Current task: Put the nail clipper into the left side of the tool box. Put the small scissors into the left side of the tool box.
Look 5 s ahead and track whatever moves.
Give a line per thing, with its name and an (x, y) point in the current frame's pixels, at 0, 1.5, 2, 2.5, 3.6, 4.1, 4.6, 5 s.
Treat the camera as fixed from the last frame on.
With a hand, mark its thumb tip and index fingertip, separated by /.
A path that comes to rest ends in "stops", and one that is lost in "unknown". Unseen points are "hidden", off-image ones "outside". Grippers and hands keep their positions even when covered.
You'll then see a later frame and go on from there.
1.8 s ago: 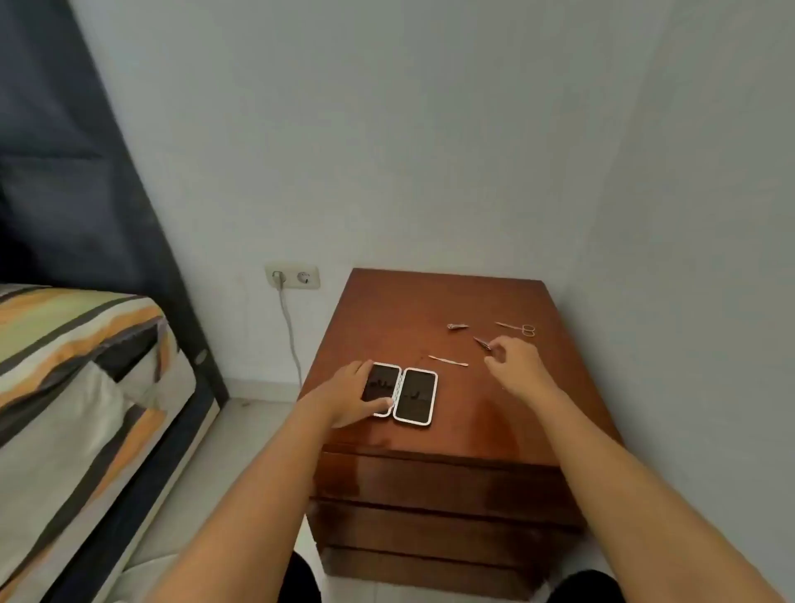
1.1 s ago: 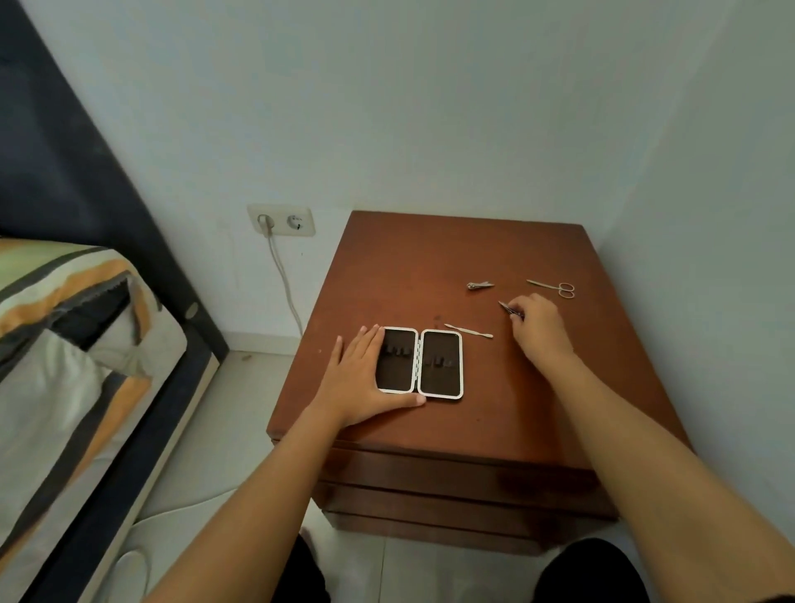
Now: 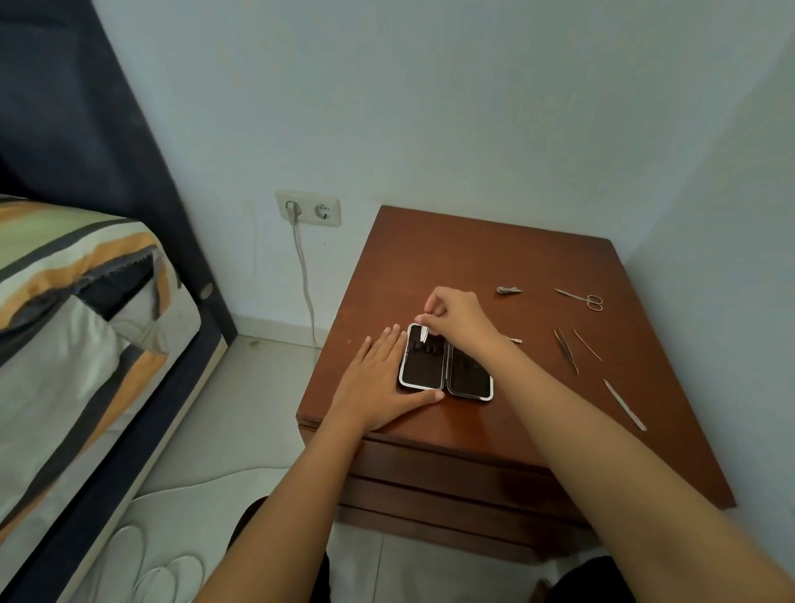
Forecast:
silver nail clipper: (424, 333) (419, 350) stops
slanted silver nail clipper: (508, 291) (445, 320) (438, 327) (436, 347) stops
small scissors: (581, 298) (581, 298) (581, 298) (581, 298) (585, 320) (589, 325) stops
right hand: (415, 318)/(427, 316) (440, 311)/(444, 306) (430, 320)/(438, 315) (429, 340)/(429, 331) (590, 320)/(590, 320) (601, 326)/(596, 331) (594, 326)/(599, 320) (586, 328)/(598, 324)

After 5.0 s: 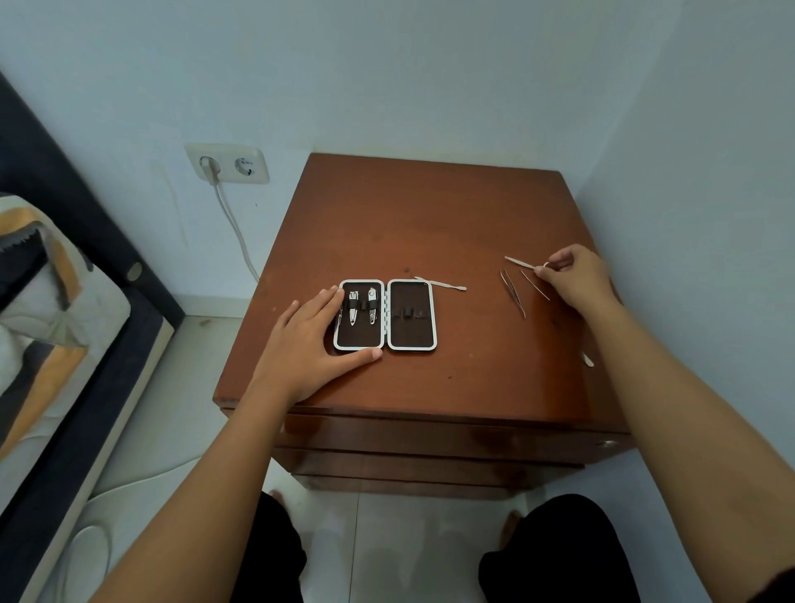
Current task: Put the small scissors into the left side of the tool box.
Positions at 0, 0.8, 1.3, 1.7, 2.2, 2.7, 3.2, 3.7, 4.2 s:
small scissors: (534, 267) (405, 332) (375, 351) (373, 357) (373, 352) (366, 339) (366, 335) stops
metal tweezers: (513, 292) (513, 292) (513, 292) (513, 292) (513, 292) (513, 292) (513, 292) (480, 279) (442, 263)
left hand: (379, 349)/(344, 280) (364, 346)/(343, 294) (356, 357)/(344, 314) (353, 360)/(345, 315) (352, 356)/(344, 314) (353, 355)/(345, 314) (360, 354)/(341, 304) (374, 358)/(339, 298) (375, 357)/(340, 298)
right hand: (534, 268)/(547, 262) (416, 328)/(416, 326) (389, 347)/(385, 346) (386, 353)/(380, 358) (385, 347)/(381, 352) (373, 341)/(372, 335) (380, 352)/(370, 336) (501, 294)/(504, 280) (438, 262)/(444, 230)

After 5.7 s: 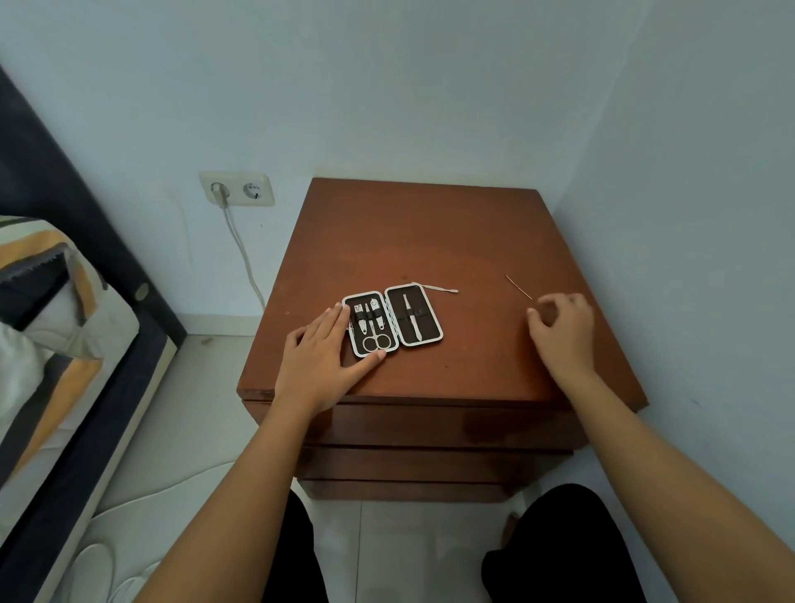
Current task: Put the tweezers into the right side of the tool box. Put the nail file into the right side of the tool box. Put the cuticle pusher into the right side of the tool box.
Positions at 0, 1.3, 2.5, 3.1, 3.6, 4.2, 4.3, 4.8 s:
metal cuticle pusher: (439, 288) (439, 288) (439, 288) (435, 287) (447, 304) (431, 324) stops
right hand: (532, 310)/(537, 306) (411, 321)/(411, 323) (419, 327)/(417, 308) (449, 287)/(450, 294) (460, 308)/(459, 314) (449, 332)/(440, 329) (451, 332)/(442, 325) (443, 338)/(438, 332)

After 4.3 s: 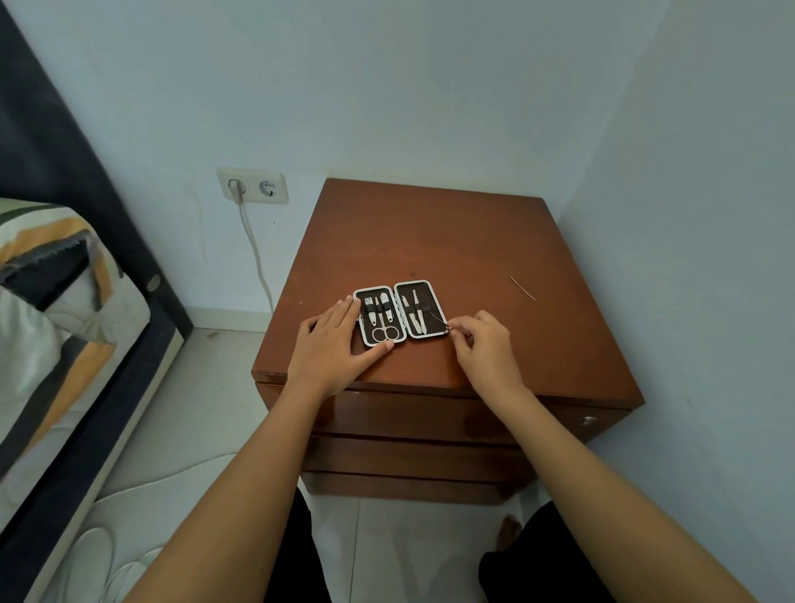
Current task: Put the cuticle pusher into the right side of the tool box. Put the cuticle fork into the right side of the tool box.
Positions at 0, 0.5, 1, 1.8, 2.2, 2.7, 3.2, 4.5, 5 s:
metal cuticle pusher: (440, 320) (436, 322) (436, 317) (431, 302) stops
thin metal cuticle fork: (523, 288) (523, 288) (523, 288) (523, 288) (522, 287) (511, 293) (452, 315) (433, 322) (427, 316)
right hand: (457, 326)/(448, 320) (449, 331)/(444, 327) (433, 337)/(441, 314) (431, 328)/(440, 306) (535, 300)/(544, 296) (529, 301)/(525, 306) (463, 320)/(454, 320) (445, 337)/(438, 334) (435, 329)/(431, 330)

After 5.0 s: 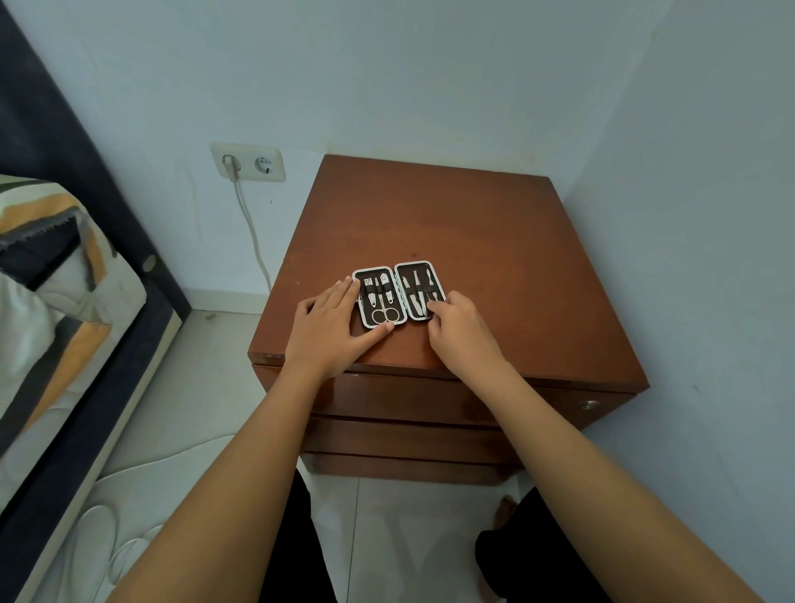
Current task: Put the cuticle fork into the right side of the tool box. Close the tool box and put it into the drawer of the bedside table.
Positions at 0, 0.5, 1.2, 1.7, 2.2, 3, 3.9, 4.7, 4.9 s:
checkered manicure case: (401, 295) (401, 295) (401, 295) (401, 293) (434, 311) (431, 316) stops
wooden drawer: (432, 400) (432, 400) (432, 400) (432, 400) (432, 400) (432, 400) (435, 399) (441, 503) (440, 517)
left hand: (389, 320)/(357, 274) (388, 322)/(357, 275) (390, 321)/(357, 273) (398, 322)/(360, 260) (421, 332)/(402, 296) (412, 314)/(397, 293) (254, 351)/(259, 345) (219, 471)/(220, 473) (216, 491)/(226, 478)
right hand: (437, 311)/(432, 312) (440, 319)/(436, 301) (433, 316)/(436, 289) (451, 299)/(452, 302) (475, 278)/(462, 276) (450, 326)/(445, 320) (629, 393)/(633, 387) (692, 516)/(682, 516) (701, 532)/(683, 524)

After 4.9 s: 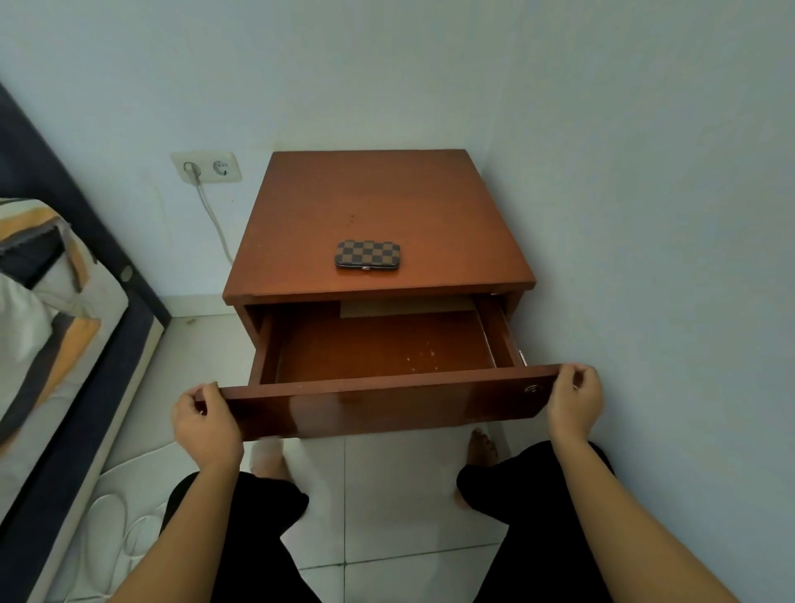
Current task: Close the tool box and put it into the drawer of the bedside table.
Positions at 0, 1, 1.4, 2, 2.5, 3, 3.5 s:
checkered manicure case: (368, 255) (359, 258) (371, 322) (389, 355) (396, 356) hidden hidden
wooden drawer: (388, 397) (389, 400) (389, 400) (389, 400) (393, 400) (388, 352) (379, 325)
left hand: (208, 385)/(216, 384) (310, 261)/(287, 242) (309, 263)/(288, 244) (309, 267)/(291, 249) (381, 385)/(358, 314) (378, 331)/(349, 284) (361, 304)/(346, 286)
right hand: (569, 365)/(561, 367) (347, 266)/(351, 231) (361, 343)/(353, 296) (384, 363)/(381, 337) (387, 387)/(388, 341) (385, 333)/(391, 289) (389, 305)/(392, 286)

